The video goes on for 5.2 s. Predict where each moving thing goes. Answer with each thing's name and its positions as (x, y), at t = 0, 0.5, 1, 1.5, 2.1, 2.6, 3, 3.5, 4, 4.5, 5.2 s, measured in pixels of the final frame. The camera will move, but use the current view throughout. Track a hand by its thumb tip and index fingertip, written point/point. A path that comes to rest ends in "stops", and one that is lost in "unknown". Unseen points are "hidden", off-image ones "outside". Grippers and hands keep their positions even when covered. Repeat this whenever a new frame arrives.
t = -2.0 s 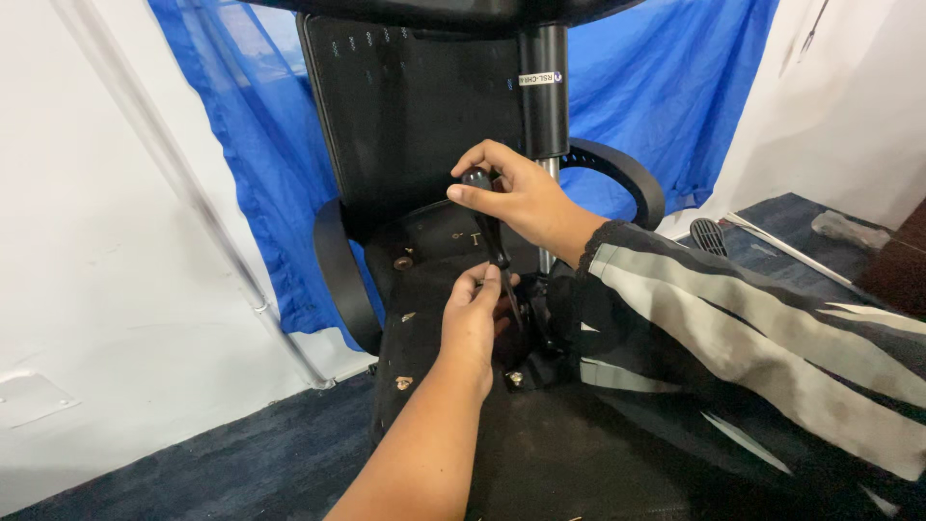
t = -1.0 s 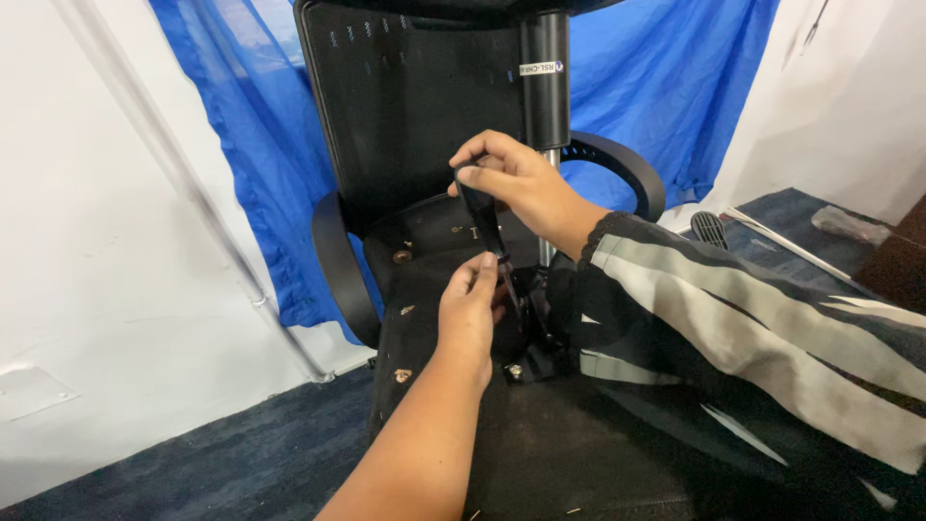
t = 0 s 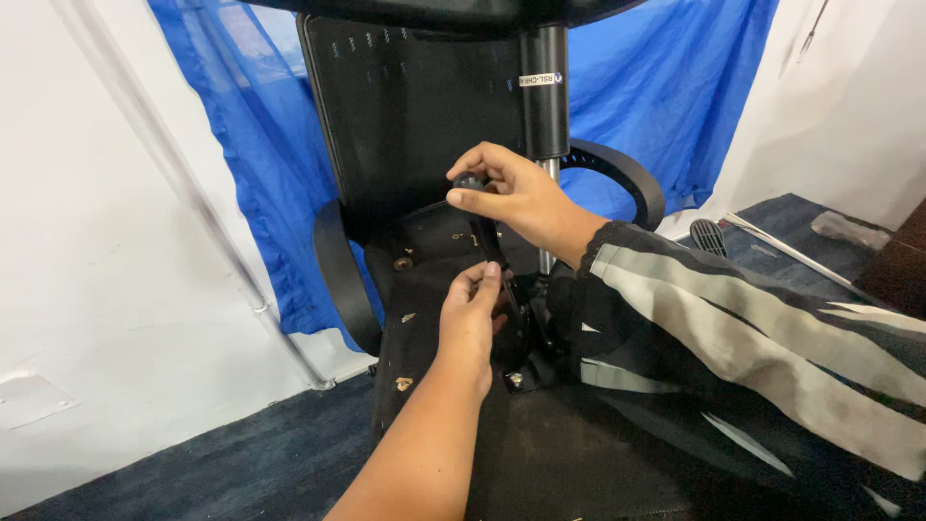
left hand: (492, 266)/(500, 266) (498, 271)/(500, 266) (493, 271)/(502, 259) (498, 279)/(504, 266) (502, 283)/(491, 254) (500, 279)/(493, 252) (502, 280)/(492, 253) (502, 283)/(492, 253) (497, 278)/(493, 258) stops
right hand: (454, 198)/(451, 181) (461, 191)/(456, 181) (472, 187)/(457, 167) (471, 191)/(462, 167) (480, 181)/(467, 169) (471, 191)/(464, 166) (460, 201)/(460, 170) (469, 192)/(461, 163) (463, 222)/(451, 172) stops

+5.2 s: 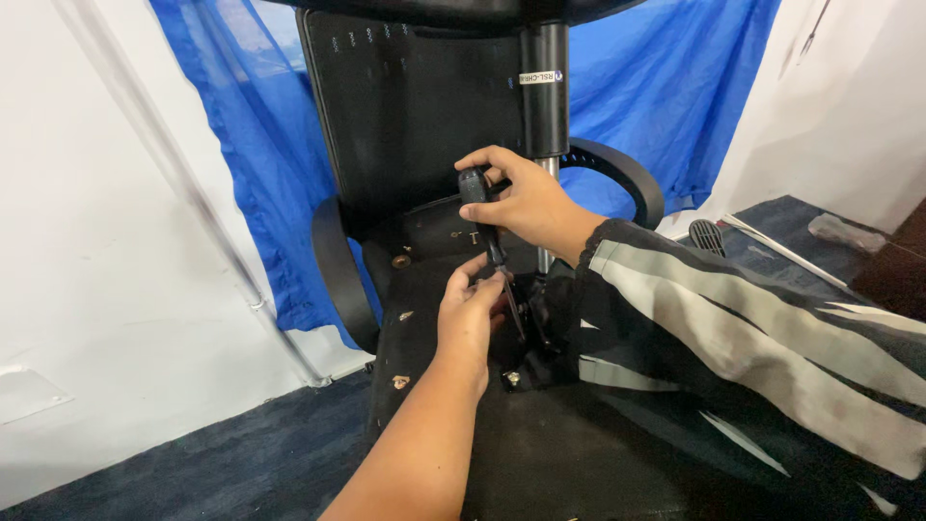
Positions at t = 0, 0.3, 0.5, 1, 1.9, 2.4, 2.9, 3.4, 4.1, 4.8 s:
left hand: (500, 274)/(497, 257) (501, 275)/(495, 257) (499, 273)/(495, 258) (497, 270)/(495, 256) (500, 276)/(506, 272) (496, 275)/(508, 268) (491, 269)/(506, 262) (469, 268)/(488, 257) (484, 266)/(507, 259) (488, 264)/(507, 263)
right hand: (467, 217)/(457, 171) (465, 216)/(456, 173) (466, 217)/(457, 173) (463, 217)/(454, 170) (464, 220)/(458, 171) (476, 208)/(456, 173) (481, 205)/(463, 170) (476, 195)/(457, 173) (456, 209)/(450, 180) (456, 209)/(451, 180)

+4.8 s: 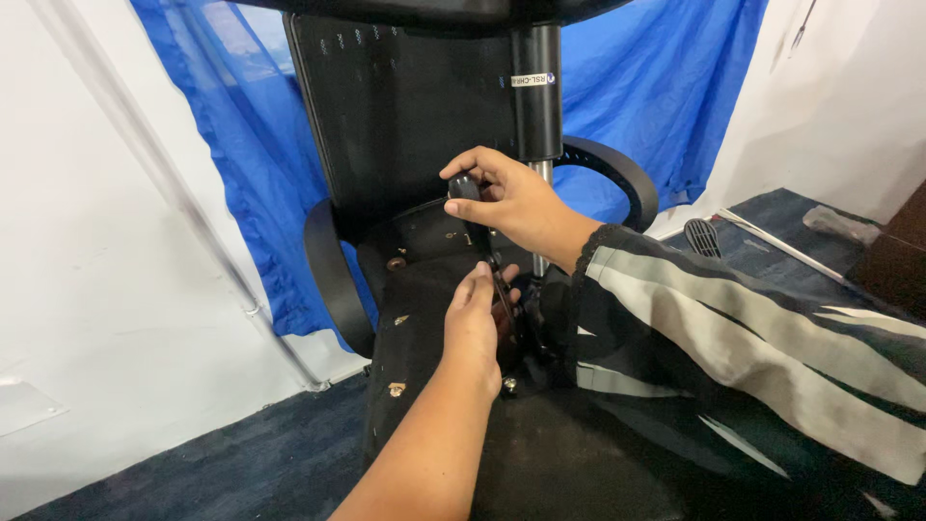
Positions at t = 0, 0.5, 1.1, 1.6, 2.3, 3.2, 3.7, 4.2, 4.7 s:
left hand: (482, 265)/(500, 263) (487, 266)/(501, 266) (488, 263)/(499, 266) (479, 268)/(497, 264) (490, 266)/(503, 264) (498, 271)/(492, 265) (499, 273)/(504, 268) (496, 267)/(506, 261) (478, 265)/(493, 257)
right hand: (448, 210)/(442, 180) (451, 207)/(445, 179) (448, 218)/(442, 180) (452, 222)/(441, 178) (453, 193)/(457, 180) (460, 217)/(455, 174) (463, 212)/(458, 173) (461, 211)/(452, 171) (468, 204)/(454, 159)

